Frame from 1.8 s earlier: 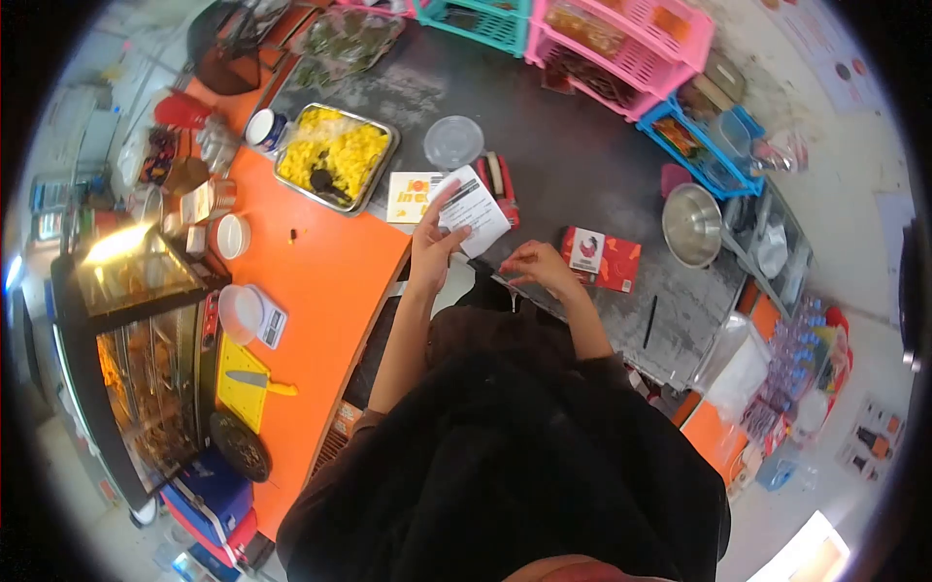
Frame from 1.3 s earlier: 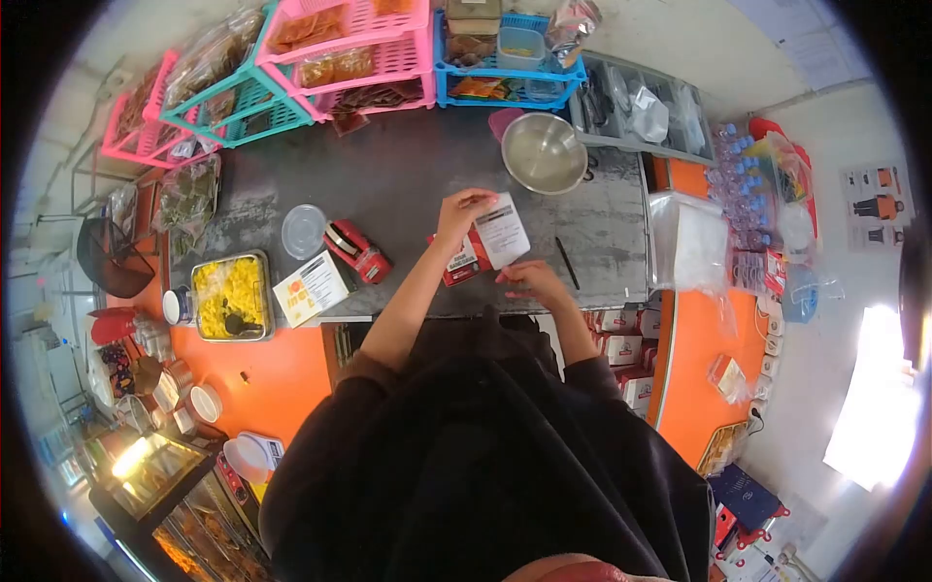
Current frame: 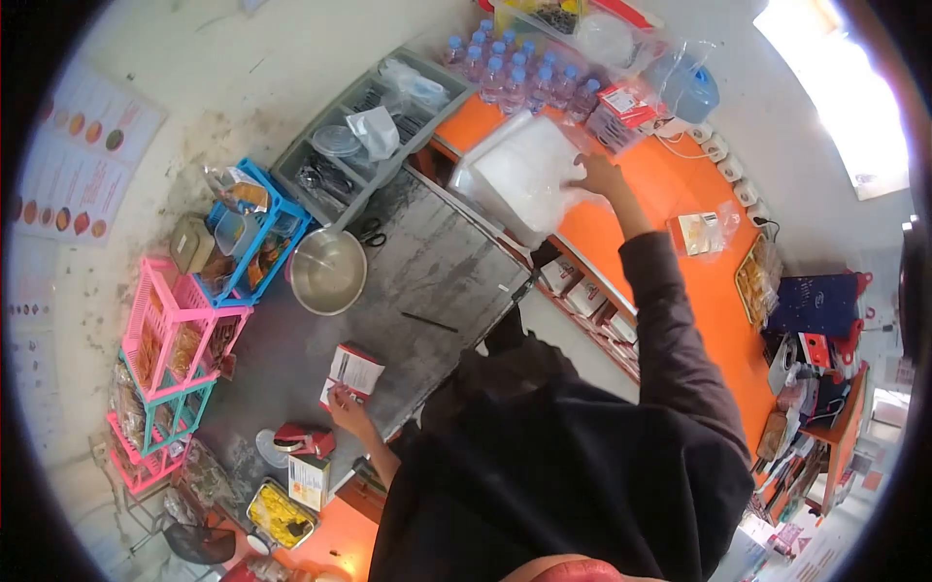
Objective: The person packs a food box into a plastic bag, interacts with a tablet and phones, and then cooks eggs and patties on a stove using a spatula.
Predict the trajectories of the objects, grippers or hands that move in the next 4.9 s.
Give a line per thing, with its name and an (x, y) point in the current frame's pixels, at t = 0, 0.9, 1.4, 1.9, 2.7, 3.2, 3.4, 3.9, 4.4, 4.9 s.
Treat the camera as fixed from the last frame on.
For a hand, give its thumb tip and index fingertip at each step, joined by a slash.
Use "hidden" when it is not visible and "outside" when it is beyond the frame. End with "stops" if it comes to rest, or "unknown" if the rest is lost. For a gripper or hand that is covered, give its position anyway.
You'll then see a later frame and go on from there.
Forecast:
white paper receipt: (357, 371) (354, 370) (354, 370) (354, 370) (354, 370) (354, 370) (354, 370) (332, 357) (403, 363) (401, 364)
red food box: (349, 383) (349, 385) (349, 385) (349, 385) (349, 385) (349, 385) (349, 385) (330, 386) (395, 380) (393, 388)
clear plastic bag: (532, 175) (691, 212) (624, 167) (513, 222) (445, 339) (406, 398) (432, 399) (406, 401) (365, 415) (354, 412)
left hand: (342, 387)/(342, 384) (618, 213)/(618, 186) (548, 209)/(545, 201) (388, 262)/(383, 255) (438, 404)/(429, 394) (392, 435)/(381, 429) (412, 437)/(401, 421) (405, 433)/(391, 411) (372, 449)/(320, 428) (349, 449)/(316, 432)
right hand: (581, 169)/(587, 159) (693, 205)/(677, 198) (683, 145)/(685, 130) (613, 170)/(612, 161) (493, 286)/(474, 285) (442, 364)/(412, 343) (471, 359)/(456, 344) (342, 407)/(286, 419) (397, 413)/(356, 402) (390, 417)/(350, 413)

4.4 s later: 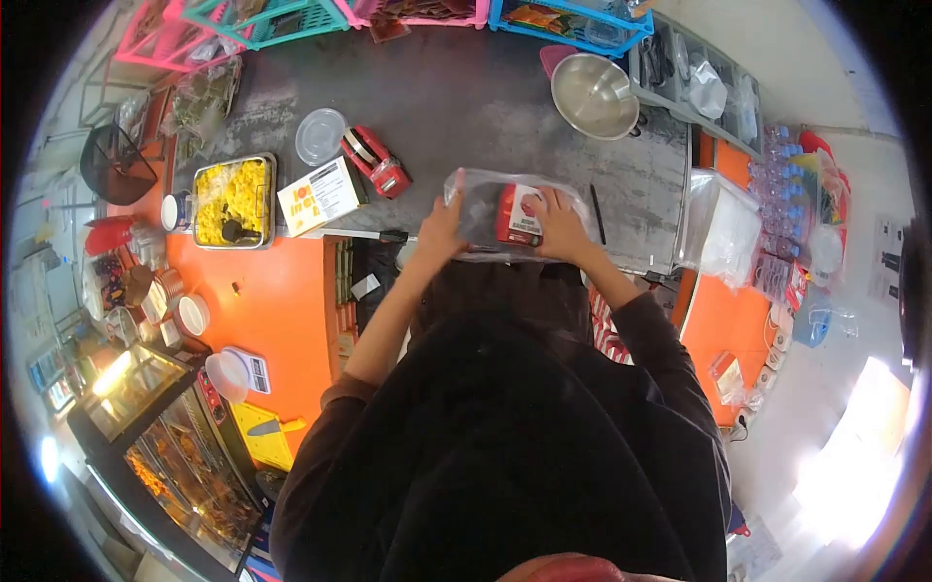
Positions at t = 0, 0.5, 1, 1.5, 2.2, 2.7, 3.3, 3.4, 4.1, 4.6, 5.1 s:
white paper receipt: (561, 215) (559, 214) (529, 212) (659, 216) (665, 215) (665, 215) (665, 215) (665, 215) (647, 214) (638, 202) (638, 202)
red food box: (533, 217) (524, 219) (504, 210) (641, 209) (649, 208) (649, 208) (649, 208) (649, 208) (624, 208) (610, 209) (610, 209)
clear plastic bag: (517, 215) (535, 206) (531, 215) (687, 222) (692, 209) (690, 209) (663, 208) (667, 207) (691, 210) (734, 225) (655, 212)
left hand: (467, 245)/(461, 175) (468, 223)/(476, 176) (448, 241)/(463, 179) (629, 218)/(654, 165) (643, 217)/(672, 169) (626, 219)/(656, 165) (628, 213)/(660, 162) (626, 212)/(658, 161) (639, 220)/(669, 170) (755, 214)/(744, 175) (654, 221)/(654, 194)
right hand: (531, 245)/(523, 197) (527, 241)/(512, 199) (585, 234)/(563, 193) (725, 242)/(709, 209) (798, 221)/(800, 213) (612, 217)/(607, 213) (600, 207)/(596, 203) (619, 209)/(613, 201) (643, 228)/(637, 187) (757, 258)/(759, 251) (671, 217)/(673, 201)

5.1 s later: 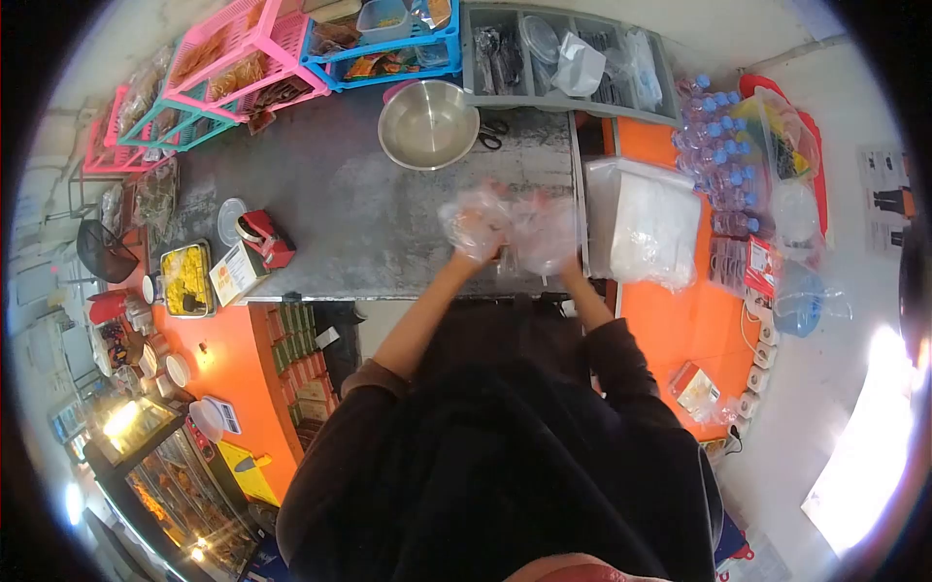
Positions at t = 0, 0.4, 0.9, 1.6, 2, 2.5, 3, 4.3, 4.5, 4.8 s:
clear plastic bag: (513, 230) (491, 231) (578, 285) (537, 195) (525, 212) (518, 213) (527, 201) (548, 187) (544, 183) (542, 194)
left hand: (513, 240)/(505, 209) (524, 240)/(517, 203) (547, 253)/(554, 227) (544, 202)/(543, 198) (534, 204)/(536, 200) (533, 204)/(531, 199) (539, 204)/(537, 203) (537, 203)/(510, 186) (540, 195)/(515, 186) (544, 209)/(529, 207)
right hand: (530, 230)/(540, 210) (480, 230)/(501, 198) (608, 284)/(580, 254) (517, 182)/(508, 183) (492, 80)/(491, 83) (494, 79)/(497, 78) (504, 65)/(511, 67) (553, 228)/(553, 223) (546, 229)/(550, 220) (543, 216)/(553, 203)

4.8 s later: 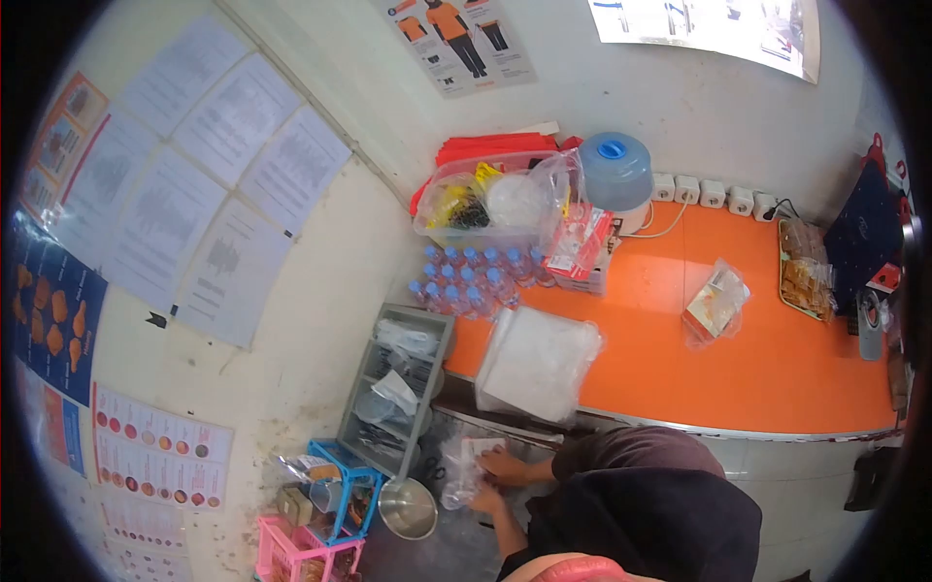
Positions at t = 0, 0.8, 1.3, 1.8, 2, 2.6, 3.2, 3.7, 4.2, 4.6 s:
red food box: (482, 464) (482, 464) (482, 464) (482, 464) (482, 464) (480, 462) (627, 411) hidden hidden hidden
clear plastic bag: (467, 471) (465, 477) (469, 482) (477, 476) (476, 476) (473, 467) (636, 411) hidden hidden hidden
right hand: (483, 477)/(478, 465) (475, 462)/(471, 448) (484, 468)/(484, 461) (471, 463)/(466, 454) (480, 467)/(464, 460) (474, 468)/(462, 457) (656, 416)/(646, 404) (653, 394)/(644, 394) outside unknown

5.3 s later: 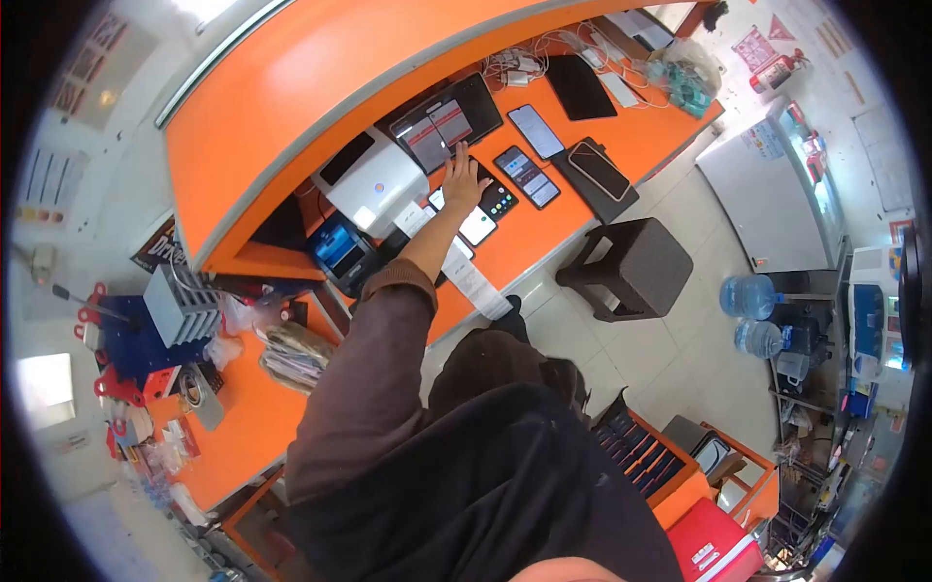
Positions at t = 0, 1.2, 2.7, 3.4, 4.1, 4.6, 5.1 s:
left hand: (489, 179)/(472, 162) (636, 273)/(637, 258) (804, 425)/(803, 422) (807, 447)/(806, 444) (795, 508)/(793, 508) (796, 515)/(795, 513) (828, 531)/(828, 529)
right hand: (603, 433)/(603, 429) (660, 450)/(656, 448) (785, 479)/(781, 479) (769, 500)/(768, 500) (793, 540)/(792, 541) (787, 544)/(786, 543) (798, 549)/(796, 549)

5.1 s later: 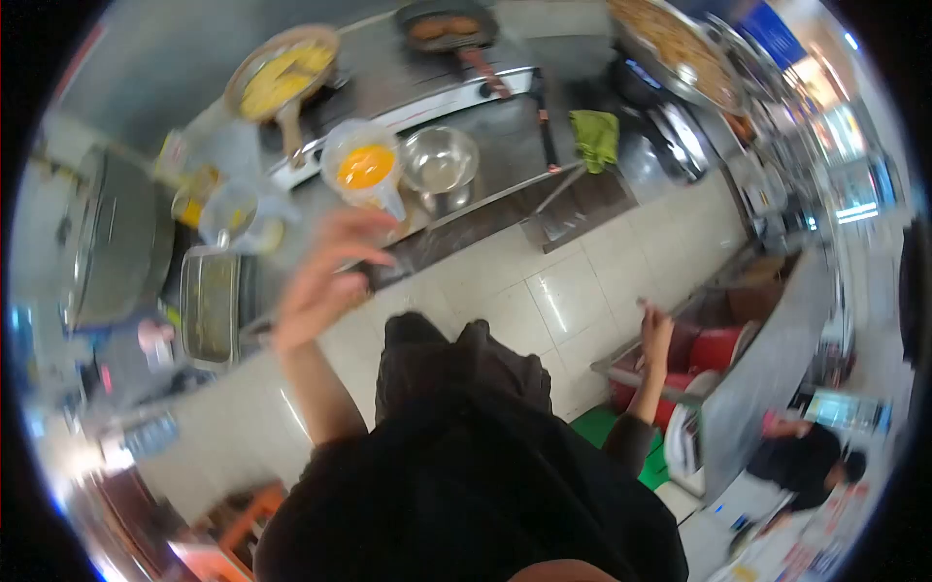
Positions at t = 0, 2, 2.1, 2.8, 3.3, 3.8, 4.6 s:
slotted spatula with pink handle: (299, 68) (323, 57) (325, 50) (295, 70) (323, 74) (329, 66) (358, 48)
right hand: (647, 304)/(645, 303) (330, 7)/outside outside (302, 63)/(305, 63) (328, 38)/(340, 23) (330, 54)/(334, 54) (324, 28)/(334, 23)

